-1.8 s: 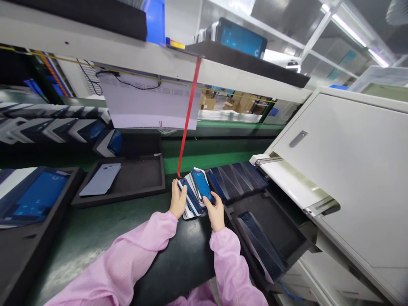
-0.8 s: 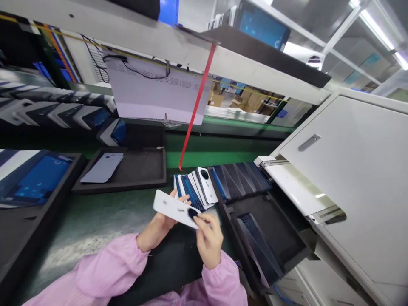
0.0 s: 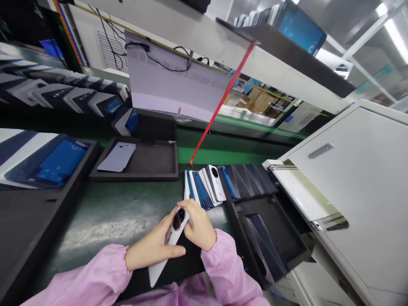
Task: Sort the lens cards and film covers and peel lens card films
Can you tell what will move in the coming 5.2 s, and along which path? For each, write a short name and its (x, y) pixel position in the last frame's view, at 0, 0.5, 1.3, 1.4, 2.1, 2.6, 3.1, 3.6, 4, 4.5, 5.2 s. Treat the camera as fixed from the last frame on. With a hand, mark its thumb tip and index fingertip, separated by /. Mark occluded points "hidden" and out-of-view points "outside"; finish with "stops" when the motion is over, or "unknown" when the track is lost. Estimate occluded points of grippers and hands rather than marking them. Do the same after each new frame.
stack of phone back covers with blue film: (168, 243) (150, 231) (145, 239) (146, 237) (150, 239) (168, 236) (152, 230) (136, 234) (133, 233) (116, 233) (113, 231)
bunch of white phone back covers: hidden hidden hidden hidden (216, 180) (214, 185) (223, 192) (164, 230) (163, 231) (156, 237) (182, 224)
left hand: (177, 243)/(181, 209) (143, 232)/(163, 202) (144, 222)/(156, 199) (144, 220)/(155, 200) (153, 221)/(160, 203) (172, 218)/(179, 216) (158, 216)/(166, 210) (146, 225)/(158, 213) (144, 224)/(150, 209) (123, 217)/(136, 202) (106, 208)/(128, 200)
right hand: (189, 216)/(179, 202) (227, 193)/(228, 190) (215, 191)/(217, 183) (215, 192)/(216, 181) (224, 188)/(223, 181) (216, 197)/(219, 188) (223, 198)/(223, 191) (169, 231)/(168, 220) (167, 236)/(167, 222) (170, 242)/(167, 231) (185, 228)/(182, 215)

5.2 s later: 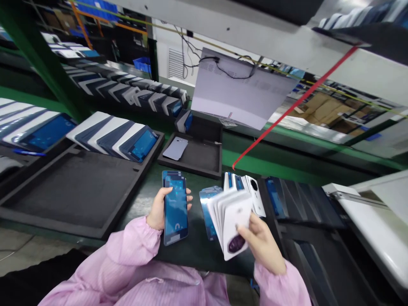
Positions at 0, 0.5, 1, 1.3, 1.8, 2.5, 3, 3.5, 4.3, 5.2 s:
stack of phone back covers with blue film: (175, 207) (187, 221) (186, 224) (188, 213) (182, 212) (170, 213) (181, 211) (185, 217) (193, 225) (192, 244)
small bunch of blue-filmed phone covers: (209, 208) (209, 208) (209, 208) (209, 208) (209, 208) (218, 215) (213, 211) (207, 216) (203, 226) hidden
bunch of white phone back covers: (231, 223) (207, 243) (202, 234) (207, 210) hidden hidden hidden hidden hidden hidden
left hand: (174, 188)/(186, 187) (195, 199)/(211, 209) (197, 212)/(209, 217) (198, 225)/(198, 195) (196, 231)/(187, 192) (170, 205)/(181, 193) (189, 217)/(195, 201) (191, 207)/(198, 207) (190, 219)/(202, 215) (200, 225)/(202, 229)
right hand: (235, 227)/(231, 214) (222, 231)/(217, 234) (220, 229)/(214, 230) (213, 227)/(211, 231) (181, 235)/(188, 218) (213, 226)/(220, 216) (218, 222)/(220, 220) (212, 227)/(205, 217) (207, 234)/(204, 227) (198, 232)/(203, 211)

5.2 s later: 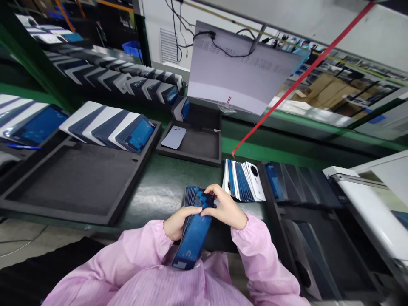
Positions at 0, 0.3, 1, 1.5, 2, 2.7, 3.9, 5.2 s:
stack of phone back covers with blue film: (194, 225) (196, 229) (209, 199) (218, 196) (221, 195) (214, 189) (225, 186) (224, 192)
left hand: (202, 208)/(205, 212) (200, 221)/(206, 226) (220, 221)/(219, 192) (223, 216)/(220, 185) (226, 214)/(225, 187) (208, 180)/(218, 198) (225, 196)/(224, 193) (220, 198)/(220, 194)
right hand: (200, 214)/(204, 196) (217, 215)/(219, 206) (221, 208)/(228, 180) (206, 221)/(219, 175) unknown

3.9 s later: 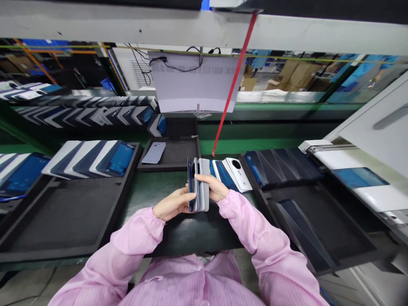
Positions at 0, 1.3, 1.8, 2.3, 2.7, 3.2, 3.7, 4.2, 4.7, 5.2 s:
stack of phone back covers with blue film: (198, 184) (199, 190) (195, 201) (204, 179) (170, 199) (191, 179) (194, 178) (183, 175) (179, 179) (173, 186)
left hand: (197, 193)/(201, 191) (196, 196)/(198, 193) (194, 221)/(192, 193) (164, 207)/(163, 193) (164, 191)/(167, 182) (185, 195)/(191, 175) (195, 204)/(187, 166) (192, 187)/(178, 156) (185, 170)/(171, 155) (178, 174)/(166, 161)
right hand: (193, 176)/(192, 178) (196, 188)/(196, 179) (196, 180)/(192, 182) (202, 168)/(204, 168) (185, 208)/(172, 185) (187, 182)/(188, 165) (182, 192)/(193, 163) (178, 200)/(182, 166) (184, 199)/(177, 179) (181, 208)/(175, 183)

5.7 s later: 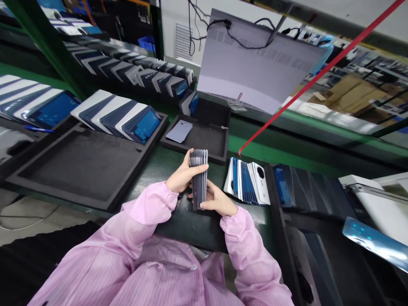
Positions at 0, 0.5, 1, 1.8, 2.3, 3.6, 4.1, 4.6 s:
stack of phone back covers with blue film: (199, 178) (203, 179) (203, 179) (201, 179) (200, 181) (201, 179) (200, 179) (204, 188)
left hand: (208, 166)/(197, 149) (202, 163)/(202, 162) (202, 166)/(195, 150) (201, 167)/(190, 147) (209, 175)/(189, 153) (199, 167)/(200, 164) (200, 167)/(198, 157) unknown
right hand: (200, 206)/(196, 176) (213, 206)/(202, 191) (215, 203)/(204, 187) (210, 197)/(204, 195) (202, 194)/(192, 178) (213, 192)/(205, 181) (208, 194)/(200, 182) (185, 211)/(185, 186)

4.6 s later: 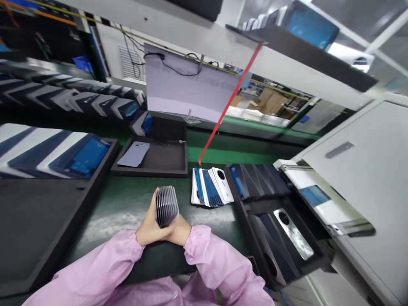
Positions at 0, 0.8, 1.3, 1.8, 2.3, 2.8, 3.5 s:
stack of phone back covers with blue film: (166, 207) (150, 205) (149, 204) (149, 204) (150, 204) (150, 207) (154, 203)
white phone back cover with blue film: (221, 184) (221, 182) (228, 178) (223, 182) (223, 181) (157, 205) hidden
right hand: (148, 240)/(145, 212) (222, 191)/(223, 191) (232, 189)/(233, 181) (231, 189)/(227, 181) (228, 192)/(225, 192) (169, 212)/(171, 198) (218, 198)/(222, 188)

